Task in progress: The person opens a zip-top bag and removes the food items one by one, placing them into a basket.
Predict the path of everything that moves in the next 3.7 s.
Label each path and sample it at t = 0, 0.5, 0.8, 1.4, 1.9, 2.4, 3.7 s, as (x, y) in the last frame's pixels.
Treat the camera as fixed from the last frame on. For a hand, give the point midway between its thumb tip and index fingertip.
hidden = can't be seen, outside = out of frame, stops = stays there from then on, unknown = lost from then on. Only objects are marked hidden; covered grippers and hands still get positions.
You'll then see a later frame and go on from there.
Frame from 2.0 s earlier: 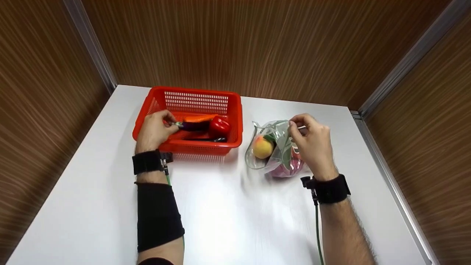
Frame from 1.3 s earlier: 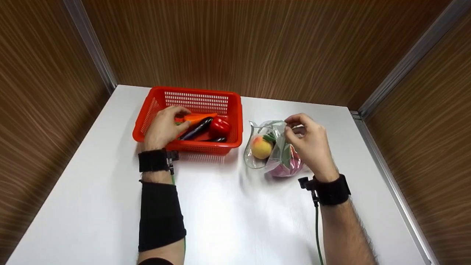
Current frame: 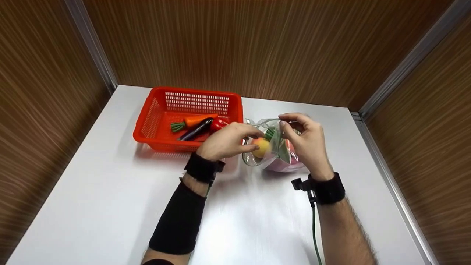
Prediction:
left hand: (265, 141) (277, 147) (278, 152) unknown

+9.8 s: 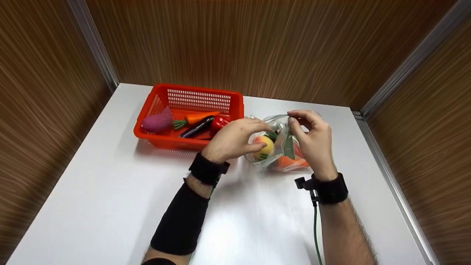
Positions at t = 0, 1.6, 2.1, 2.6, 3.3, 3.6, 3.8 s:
orange carrot with green top: (289, 162) (289, 162) (288, 163) (285, 160) (275, 150) (269, 145) (265, 144)
right hand: (293, 115) (284, 121) (285, 121) (288, 119) (291, 118) stops

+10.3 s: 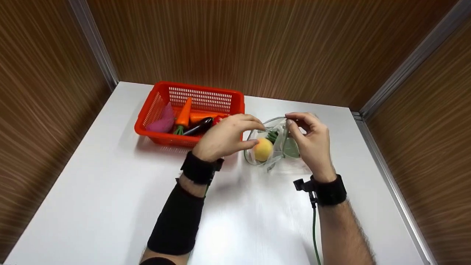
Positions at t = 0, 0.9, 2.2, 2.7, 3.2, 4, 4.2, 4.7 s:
yellow-pink peach: (263, 149) (263, 149) (265, 147) (266, 148) (261, 146) (262, 145) (258, 143) (227, 120)
left hand: (266, 135) (277, 149) (266, 153) (276, 149) (273, 147) (275, 149) (271, 147) (239, 123)
right hand: (291, 117) (289, 121) (278, 130) (282, 129) (285, 128) (297, 129) (299, 129) (301, 129)

